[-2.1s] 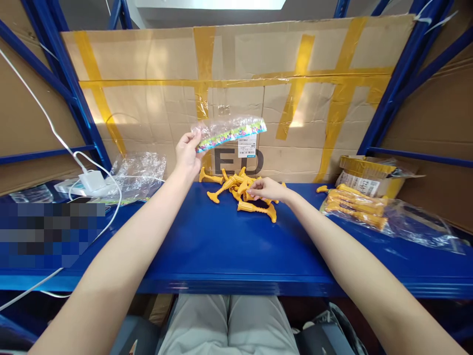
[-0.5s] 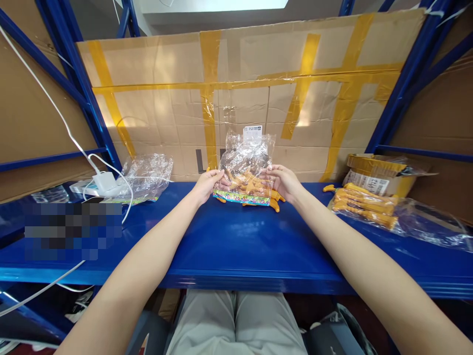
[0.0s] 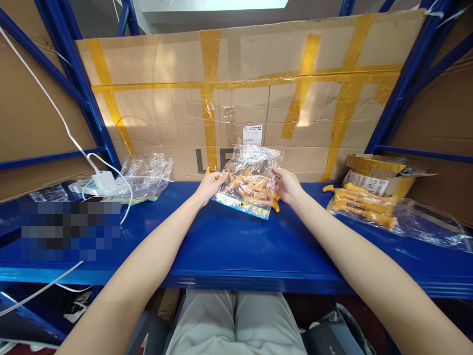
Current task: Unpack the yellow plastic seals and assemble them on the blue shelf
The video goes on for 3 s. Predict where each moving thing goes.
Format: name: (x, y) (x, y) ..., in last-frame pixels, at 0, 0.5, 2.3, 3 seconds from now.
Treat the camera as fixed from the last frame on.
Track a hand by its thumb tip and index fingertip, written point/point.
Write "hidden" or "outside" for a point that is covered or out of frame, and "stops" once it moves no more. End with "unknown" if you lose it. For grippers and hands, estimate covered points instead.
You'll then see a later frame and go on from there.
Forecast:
clear plastic bag with colorful header: (248, 183) (242, 192) (239, 203) (238, 194)
left hand: (231, 172)/(226, 184) (228, 167)/(222, 179) (217, 168)/(217, 176) (205, 166)/(209, 173)
right hand: (269, 168)/(273, 170) (261, 169)/(267, 176) (262, 170)/(260, 177) (254, 171)/(265, 180)

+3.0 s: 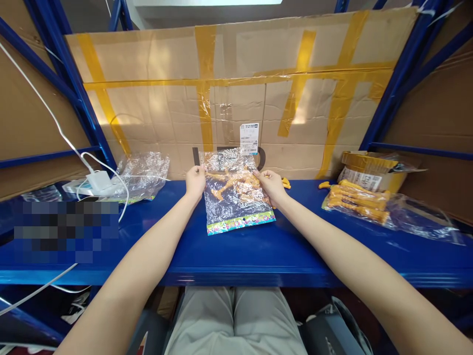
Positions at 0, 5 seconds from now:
clear plastic bag with colorful header: (235, 192) (143, 177)
clear plastic bag with colorful header: (384, 210) (341, 208)
left hand: (202, 164)/(206, 171) (318, 211)/(327, 206)
right hand: (251, 168)/(262, 178) (318, 190)/(314, 194)

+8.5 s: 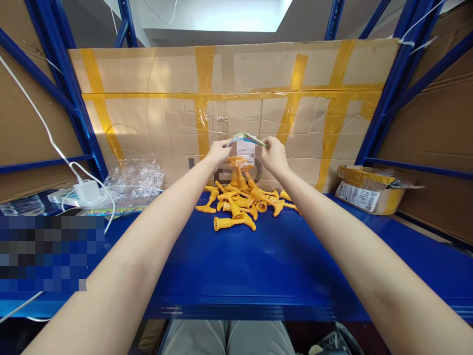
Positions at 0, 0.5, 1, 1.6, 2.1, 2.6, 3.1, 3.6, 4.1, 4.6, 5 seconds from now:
clear plastic bag with colorful header: (244, 158) (238, 153) (259, 192) (239, 194) (236, 196) (238, 194) (231, 191) (232, 197) (236, 202) (239, 207) (239, 208)
left hand: (236, 144)/(239, 141) (222, 141)/(223, 127) (227, 212)/(241, 196) (211, 168)/(219, 180) (222, 176)/(225, 186) (214, 178)/(213, 187) (204, 175)/(202, 182) (214, 174)/(211, 185) (217, 175)/(212, 186) (214, 174)/(212, 188) (215, 176)/(214, 181)
right hand: (262, 146)/(256, 146) (255, 188)/(255, 188) (281, 166)/(265, 179) (264, 175)/(264, 179) (257, 180)/(258, 185) (261, 175)/(262, 184) (260, 174)/(262, 186) (256, 182)/(256, 185) (255, 178)/(256, 186) (259, 178)/(262, 188) (259, 177)/(258, 181)

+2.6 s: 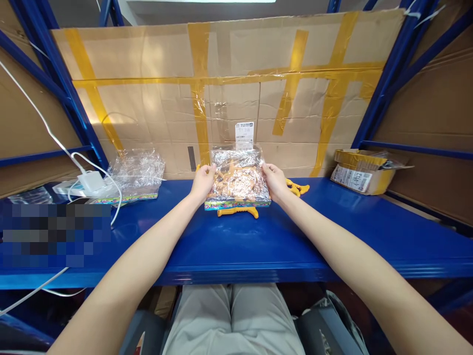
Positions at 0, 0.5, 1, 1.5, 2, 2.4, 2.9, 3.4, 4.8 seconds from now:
clear plastic bag with colorful header: (237, 179) (231, 177) (232, 182) (236, 187) (239, 191) (239, 192) (237, 197) (236, 214) (238, 150)
left hand: (214, 165)/(213, 174) (204, 163)/(203, 169) (214, 160)/(211, 172) (216, 161)/(212, 173) (214, 160)/(213, 174) (215, 163)/(214, 167) (207, 165)/(206, 168) (219, 175)/(215, 178) (212, 160)/(218, 162)
right hand: (259, 161)/(261, 169) (258, 159)/(260, 171) (254, 168)/(255, 170) (254, 164)/(255, 171) (258, 163)/(260, 173) (257, 162)/(257, 166) (252, 166)/(253, 170) (249, 177)/(253, 179) (259, 161)/(260, 165)

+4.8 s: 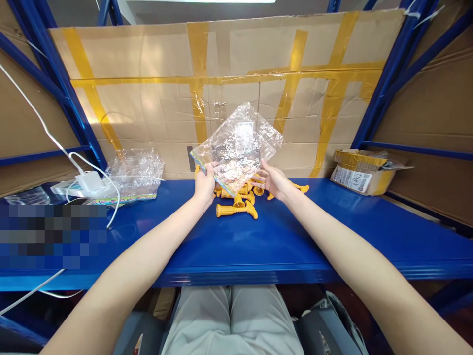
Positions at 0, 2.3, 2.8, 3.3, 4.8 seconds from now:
clear plastic bag with colorful header: (238, 150) hidden hidden hidden (128, 177)
yellow plastic seal: hidden (298, 189) (286, 181) (289, 180) hidden
right hand: (259, 161)/(259, 165) (245, 194)/(241, 192) (283, 179)/(282, 176) (291, 188)/(288, 184) (243, 183)/(240, 177)

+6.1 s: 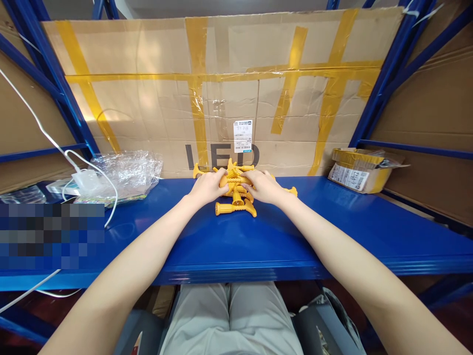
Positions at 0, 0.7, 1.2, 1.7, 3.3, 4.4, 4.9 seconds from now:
yellow plastic seal: hidden hidden hidden (222, 182) hidden (167, 179) hidden
yellow plastic seal: hidden hidden hidden hidden (245, 171) (252, 175) (292, 163)
right hand: (243, 184)/(240, 179) (244, 185)/(239, 181) (246, 184)/(240, 179) (246, 185)/(241, 180) (242, 189)/(238, 182) (248, 177)/(247, 172) (287, 160)/(291, 161)

